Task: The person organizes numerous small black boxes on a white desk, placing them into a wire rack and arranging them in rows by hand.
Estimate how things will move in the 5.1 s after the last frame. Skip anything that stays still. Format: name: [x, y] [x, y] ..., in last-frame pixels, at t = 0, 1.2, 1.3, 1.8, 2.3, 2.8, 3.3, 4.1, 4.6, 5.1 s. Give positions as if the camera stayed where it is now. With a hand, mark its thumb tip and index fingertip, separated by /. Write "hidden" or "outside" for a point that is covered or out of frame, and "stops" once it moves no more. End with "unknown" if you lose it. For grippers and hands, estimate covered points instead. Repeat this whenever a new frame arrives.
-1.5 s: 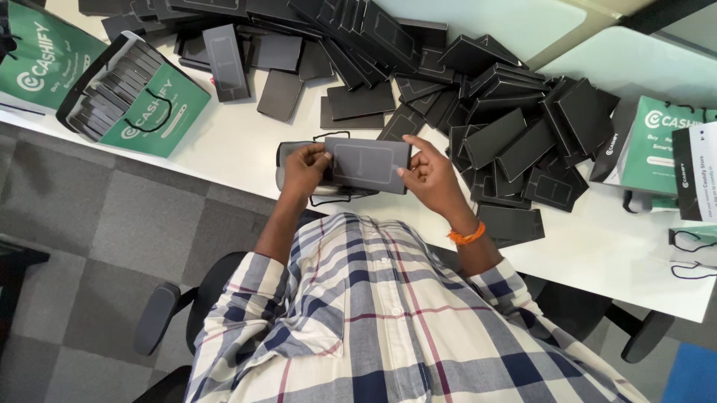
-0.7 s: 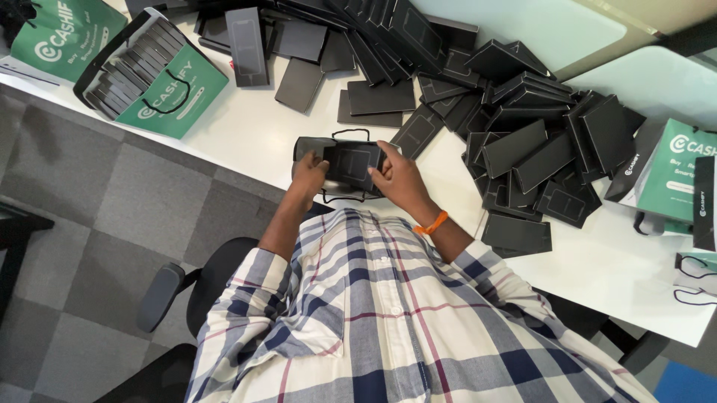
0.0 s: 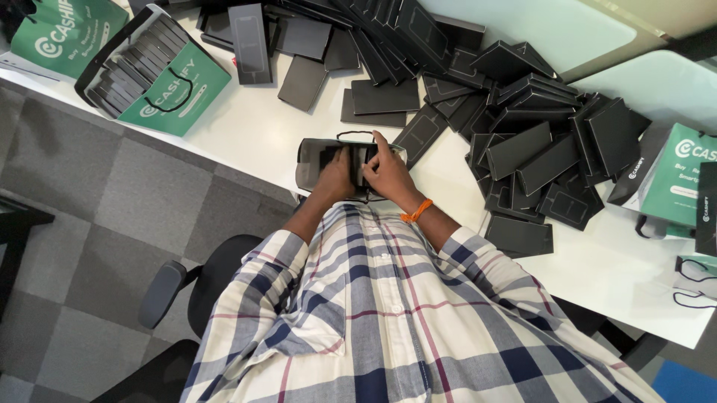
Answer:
open paper bag with black handles: [345, 167] [351, 169] [352, 169] [354, 167] [354, 165] [362, 165] [351, 157] [334, 152] [337, 151] [344, 151]
left hand: [351, 184]/[345, 146] [357, 191]/[354, 143] [355, 191]/[356, 142] [356, 188]/[355, 142] [348, 180]/[355, 136] [341, 185]/[355, 139] [332, 182]/[348, 132] [334, 171]/[348, 131] [337, 178]/[350, 131] [332, 160]/[344, 127]
right hand: [363, 167]/[375, 129] [392, 181]/[393, 156] [392, 179]/[394, 157] [401, 182]/[404, 163] [401, 183]/[404, 164] [407, 173]/[425, 158] [393, 172]/[399, 164] [383, 170]/[383, 164] [390, 171]/[389, 161] [418, 158]/[433, 151]

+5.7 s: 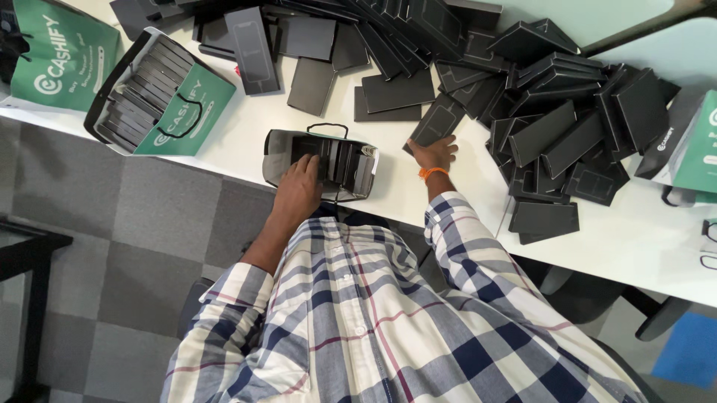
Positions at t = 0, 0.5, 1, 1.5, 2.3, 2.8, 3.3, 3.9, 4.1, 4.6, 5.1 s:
small black box: [436, 123] [419, 162] [417, 170] [302, 190] [232, 197] [205, 237] [224, 232] [275, 179] [262, 186] [247, 209] [259, 208]
open paper bag with black handles: [320, 163] [314, 172] [305, 182] [283, 191] stops
left hand: [318, 185]/[315, 155] [321, 187]/[317, 156] [318, 184]/[317, 156] [331, 206]/[333, 162] [327, 209]/[328, 147] [330, 224]/[332, 154] [330, 225]/[334, 154] [313, 161]/[314, 145] [303, 156]/[300, 126] [305, 156]/[313, 142] [308, 159]/[316, 151]
right hand: [408, 144]/[456, 138] [402, 191]/[441, 162] [402, 189]/[449, 168] [343, 202]/[392, 154] [332, 195]/[357, 155] [334, 200]/[356, 147] [330, 199]/[355, 149] [394, 162]/[401, 142] [392, 165]/[391, 149] [338, 212]/[363, 152] [338, 219]/[359, 152]

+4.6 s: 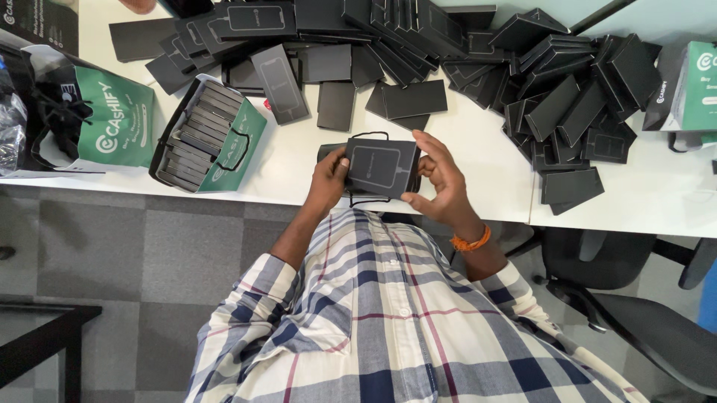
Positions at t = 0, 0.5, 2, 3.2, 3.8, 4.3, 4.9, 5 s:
small black box: [381, 167] [381, 172] [343, 171] [345, 171] hidden hidden hidden hidden
left hand: [347, 161]/[351, 148] [348, 164]/[353, 157] [335, 194]/[319, 153] [335, 194]/[320, 154] [359, 184]/[366, 162] [363, 187]/[365, 159] [359, 183]/[354, 157] [361, 183]/[355, 156]
right hand: [402, 197]/[419, 138] [398, 206]/[411, 141] [358, 197]/[349, 165] [359, 194]/[351, 153] [398, 160]/[406, 146] [424, 136]/[429, 104] [424, 123]/[424, 86] [419, 131]/[424, 93]

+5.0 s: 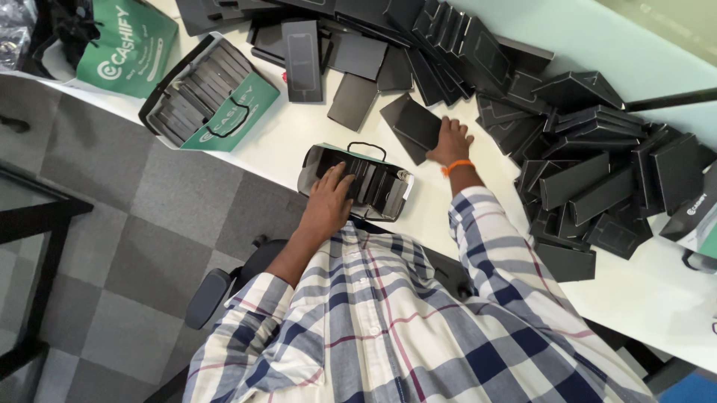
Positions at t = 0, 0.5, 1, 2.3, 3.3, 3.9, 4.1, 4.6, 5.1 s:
small black box: [423, 127] [423, 185] [393, 189] [367, 204] [342, 199] [344, 196] [349, 195] [349, 206] [338, 200]
open paper bag with black handles: [355, 182] [340, 190] [314, 201] [314, 201] [314, 201] [314, 197] [322, 185] [341, 187] [366, 189]
left hand: [349, 203]/[351, 175] [346, 204]/[346, 176] [360, 215]/[353, 183] [303, 169]/[337, 172] [298, 175]/[304, 163] [280, 167]/[264, 156] [292, 183]/[276, 163] [305, 191]/[302, 169] [321, 208]/[321, 183]
right hand: [429, 158]/[446, 121] [414, 211]/[445, 188] [383, 217]/[414, 173] [402, 210]/[409, 196] [369, 250]/[389, 184] [380, 234]/[401, 186] [385, 232]/[406, 183] [386, 238]/[398, 183] [356, 219]/[356, 172]

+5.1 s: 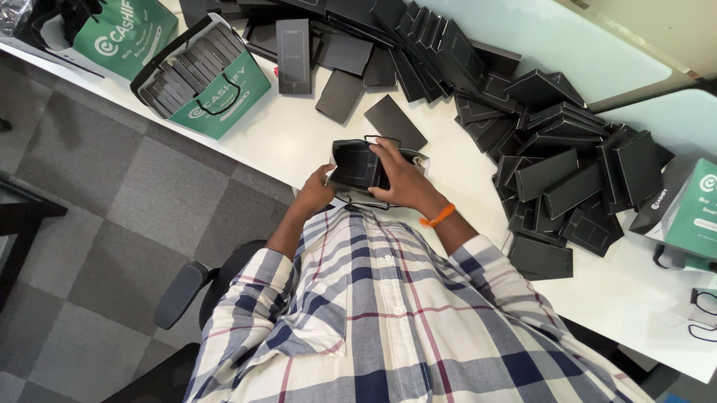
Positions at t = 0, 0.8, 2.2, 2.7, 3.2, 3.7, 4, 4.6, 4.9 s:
small black box: [541, 260] [541, 260] [566, 243] [562, 246] [532, 184] [429, 159] [412, 165] [400, 177] [401, 171]
left hand: [333, 191]/[332, 167] [349, 183]/[322, 150] [420, 190]/[422, 156] [421, 188]/[425, 156] [426, 186]/[428, 155] [423, 188]/[414, 124] [397, 194]/[394, 133] [382, 205]/[384, 145] [346, 176]/[343, 153]
right hand: [373, 193]/[374, 147] [364, 184]/[354, 167] [542, 243]/[544, 274] [535, 249]/[529, 251] [482, 197]/[490, 194] [410, 196]/[423, 166] [414, 203]/[441, 150] [408, 211]/[425, 152] [409, 201]/[433, 145]

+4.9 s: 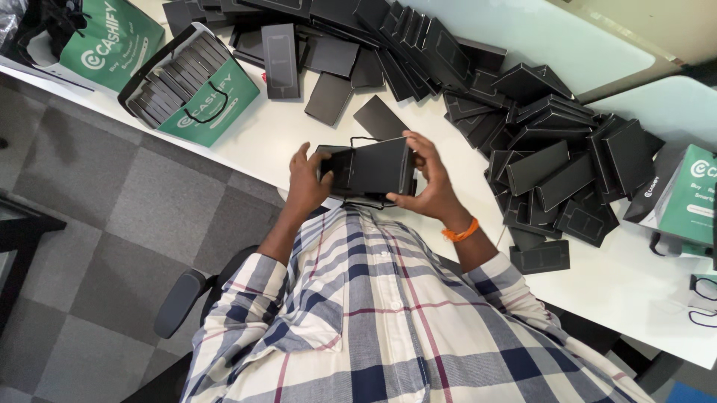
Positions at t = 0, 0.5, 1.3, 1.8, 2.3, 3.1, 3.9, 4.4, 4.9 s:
small black box: [379, 168] [347, 171] [353, 166] hidden hidden hidden hidden hidden hidden
small black box: [539, 167] [539, 167] [539, 167] [539, 167] [539, 167] [551, 153] [378, 148] [381, 157] [392, 174]
left hand: [330, 176]/[326, 153] [328, 188]/[320, 149] [347, 174]/[330, 147] [352, 176]/[344, 142] [351, 174]/[344, 146] [352, 173]/[345, 151] [389, 187]/[358, 131] [375, 193]/[359, 138] [372, 206]/[380, 151]
right hand: [389, 198]/[408, 140] [352, 195]/[358, 149] [380, 178]/[375, 172] [457, 174]/[456, 168] [504, 188]/[504, 188] [529, 165]/[515, 167] [381, 190]/[390, 187] [377, 208]/[382, 180] [388, 209]/[405, 143]

